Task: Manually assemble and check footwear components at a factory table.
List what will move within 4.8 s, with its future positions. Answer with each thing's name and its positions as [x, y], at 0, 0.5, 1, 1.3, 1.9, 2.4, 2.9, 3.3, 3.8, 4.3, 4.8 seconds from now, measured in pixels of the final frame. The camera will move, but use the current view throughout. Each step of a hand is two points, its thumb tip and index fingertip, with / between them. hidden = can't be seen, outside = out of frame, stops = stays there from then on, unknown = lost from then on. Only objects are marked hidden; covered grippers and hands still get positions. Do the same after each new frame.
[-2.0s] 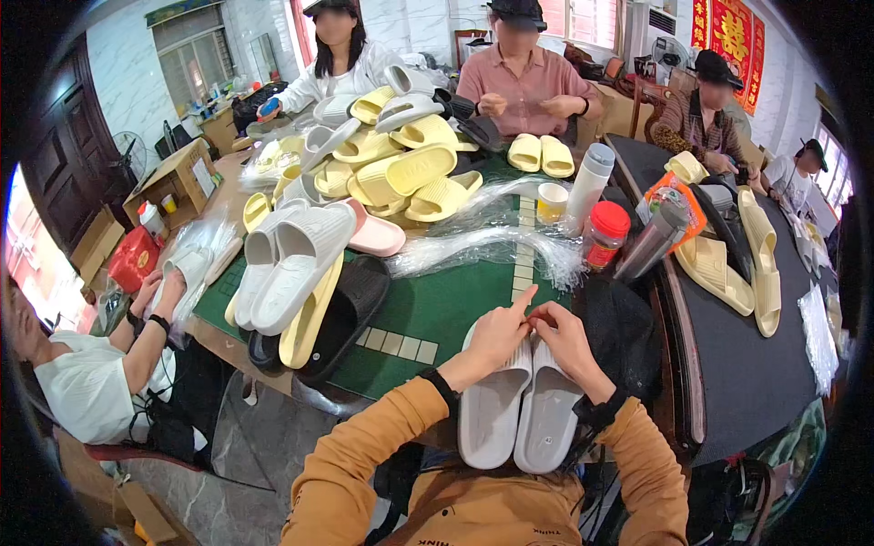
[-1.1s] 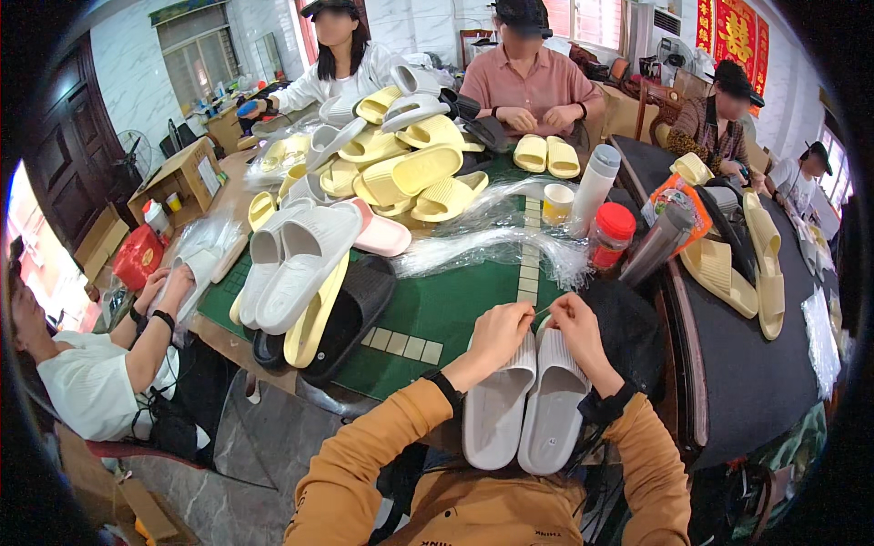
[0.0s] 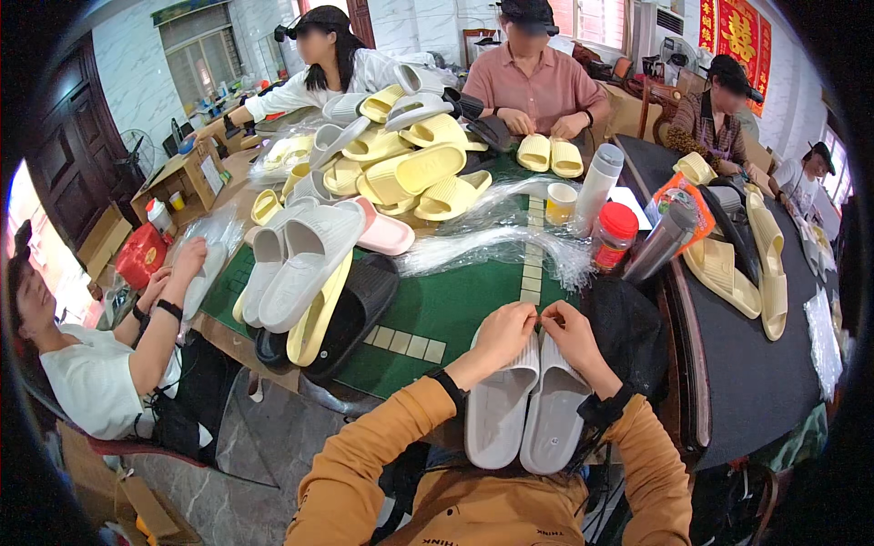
beige oblong case: hidden hidden [204, 210] [204, 210] [251, 333] [796, 273] [802, 379] [800, 375] stops
left hand: [533, 318]/[528, 318] [534, 320]/[531, 320] [530, 317]/[528, 317] [537, 317]/[534, 317] [529, 315]/[530, 315] [517, 313]/[518, 316] [503, 314]/[504, 318] [531, 315]/[533, 318] [523, 313]/[523, 315] [526, 309]/[527, 308] [533, 308]/[529, 308]
right hand: [545, 319]/[547, 318] [544, 319]/[546, 317] [561, 308]/[560, 306] [552, 315]/[553, 310] [261, 384]/[243, 310] [814, 332]/[797, 313] [779, 380]/[787, 373] [810, 393]/[821, 397] [619, 354]/[604, 339] [547, 303]/[541, 302] [545, 304]/[545, 305]

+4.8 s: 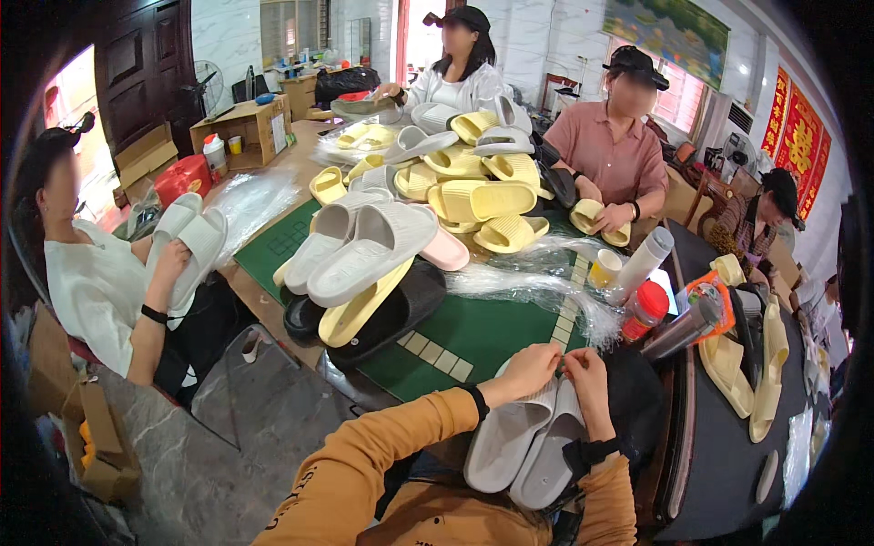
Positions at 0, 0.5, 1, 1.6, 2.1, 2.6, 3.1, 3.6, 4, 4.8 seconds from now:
right hand: [568, 357]/[567, 357] [569, 359]/[568, 362] [577, 355]/[576, 359] [577, 354]/[576, 359] [586, 354]/[585, 356] [595, 353]/[593, 355] [590, 355]/[586, 357] [581, 357]/[578, 360] [569, 359]/[568, 362] [567, 360]/[567, 365]

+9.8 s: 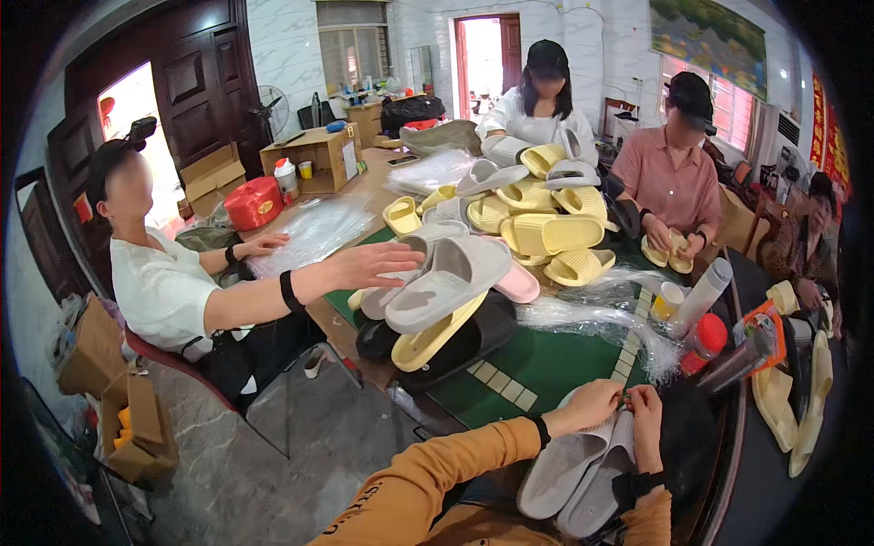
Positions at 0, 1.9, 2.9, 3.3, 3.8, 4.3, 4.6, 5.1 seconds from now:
light gray slide slipper: [563, 463] [504, 380] [415, 320] [434, 290] [391, 274] [399, 285] stops
light gray slide slipper: [601, 479] [535, 428] [449, 358] [471, 336] [438, 311] [449, 318] stops
left hand: [617, 398]/[615, 396] [519, 430]/[532, 415] [430, 345]/[443, 339] [439, 323]/[445, 317] [402, 318]/[409, 303] [466, 419]/[477, 404] [500, 441]/[511, 429] [496, 447]/[512, 434]
right hand: [635, 389]/[630, 392] [645, 468]/[646, 456] [617, 478]/[616, 473] [610, 477]/[610, 471] [636, 490]/[635, 480] unknown

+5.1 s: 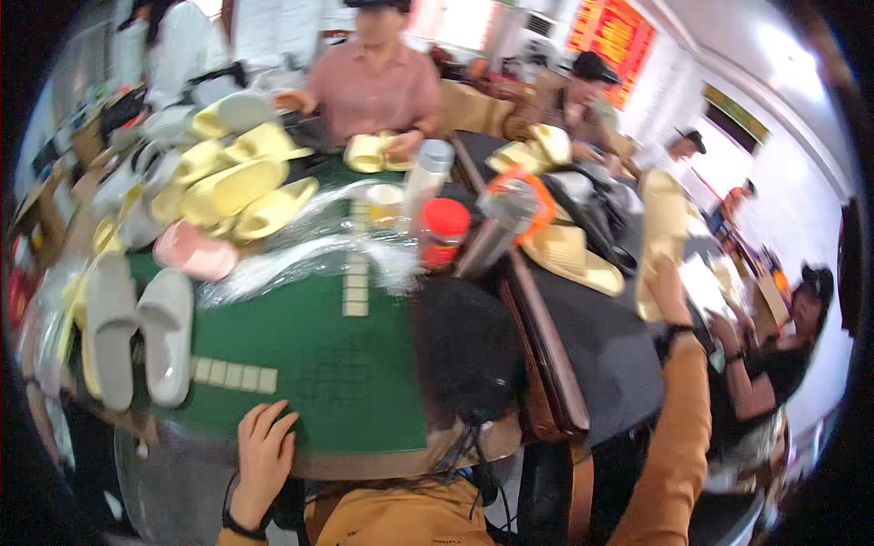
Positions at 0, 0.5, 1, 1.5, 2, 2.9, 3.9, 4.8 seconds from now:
pale yellow slide slipper: [662, 222] [393, 336] [315, 370] [377, 335] [379, 379] [390, 400] stops
pale yellow slide slipper: [655, 280] [367, 427] [307, 436] [318, 442] [271, 432] [316, 412] [331, 411] [328, 414]
left hand: [286, 441]/[289, 422] [289, 437]/[283, 413] [346, 470]/[321, 423] [339, 481]/[344, 439] [254, 455]/[242, 424] [314, 440]/[296, 409] [335, 435]/[315, 410] [285, 408]/[292, 388]
right hand: [642, 276]/[648, 267] [403, 414]/[424, 399] [338, 379]/[340, 348] [404, 317]/[402, 274] [403, 369]/[392, 326] [428, 329]/[422, 321] [434, 280]/[433, 279] [502, 291]/[506, 293]

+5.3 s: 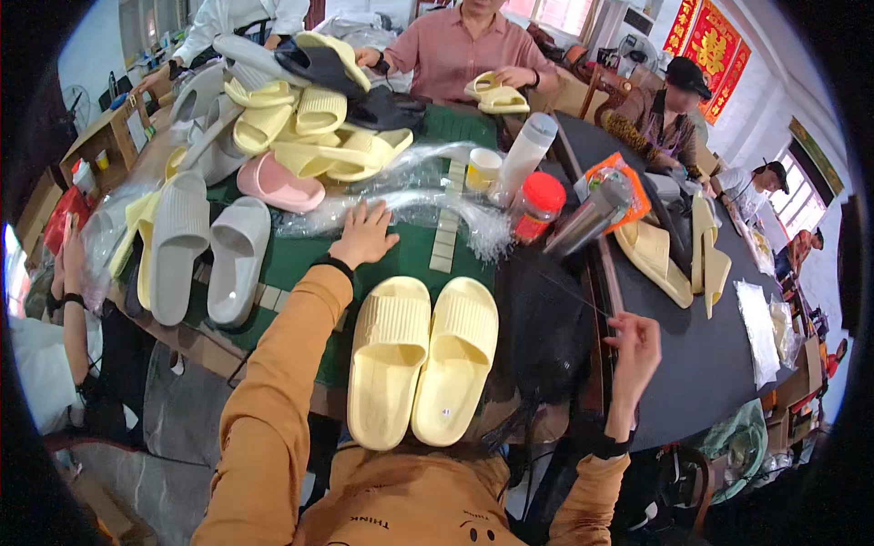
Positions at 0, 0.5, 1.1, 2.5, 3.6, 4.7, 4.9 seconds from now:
thin clear plastic tie: [587, 303] [683, 382] [529, 465] [428, 394] [400, 388] [460, 284] [450, 284]
left hand: [397, 237]/[388, 213] [392, 234]/[391, 211] [456, 470]/[466, 463] [375, 439]/[369, 435] [383, 422]/[371, 415] [421, 376]/[408, 372] [421, 374]/[408, 371]
right hand: [633, 320]/[627, 320] [708, 391]/[701, 383] [605, 458]/[603, 453] [456, 399]/[450, 385] [429, 409]/[426, 400] [471, 280]/[480, 275] [454, 282]/[470, 275]

